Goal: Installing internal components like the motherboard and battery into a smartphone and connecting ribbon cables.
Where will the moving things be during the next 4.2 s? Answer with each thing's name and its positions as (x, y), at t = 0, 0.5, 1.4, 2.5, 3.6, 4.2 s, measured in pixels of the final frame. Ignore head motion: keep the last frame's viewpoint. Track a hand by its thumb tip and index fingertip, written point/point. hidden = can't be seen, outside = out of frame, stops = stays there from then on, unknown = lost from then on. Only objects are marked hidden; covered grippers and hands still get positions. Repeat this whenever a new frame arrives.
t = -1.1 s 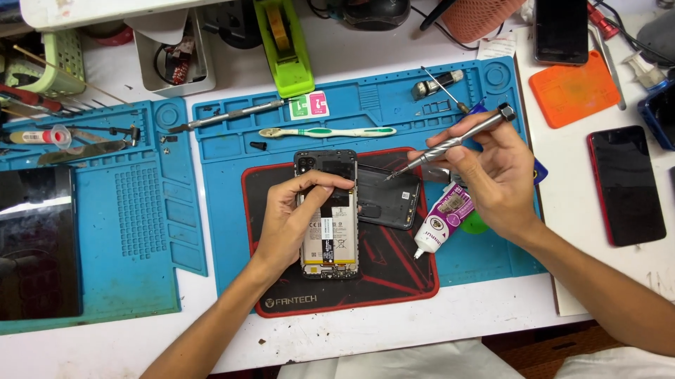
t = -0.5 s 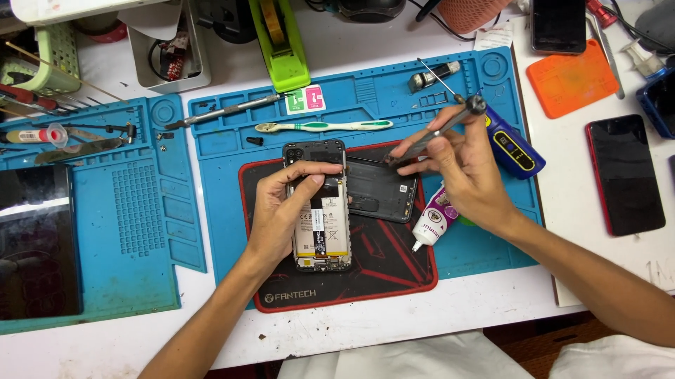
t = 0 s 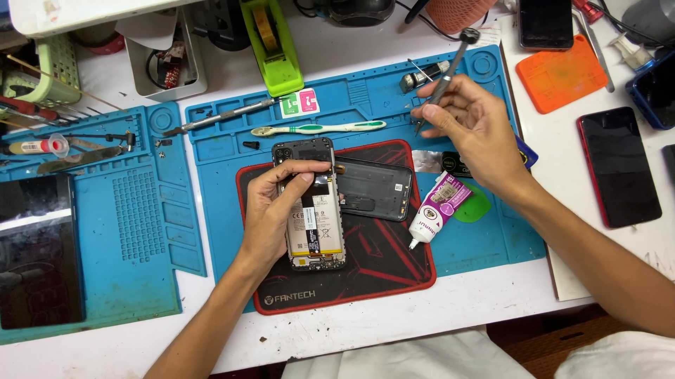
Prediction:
opened smartphone with exposed battery: (310, 204) (311, 208) (317, 204) (349, 169) (338, 159) (338, 162)
silver precision screwdriver: (442, 84) (427, 75) (423, 88) (376, 113) (354, 126) (356, 132)
left hand: (311, 175)/(324, 166) (316, 178)/(333, 168) (324, 177)/(341, 166) (381, 129)/(383, 121) (364, 114)/(361, 112) (372, 120)/(367, 121)
right hand: (424, 109)/(421, 93) (412, 101)/(404, 86) (414, 106)/(403, 90) (404, 135)/(391, 123) (399, 141)/(397, 133) (404, 146)/(400, 144)

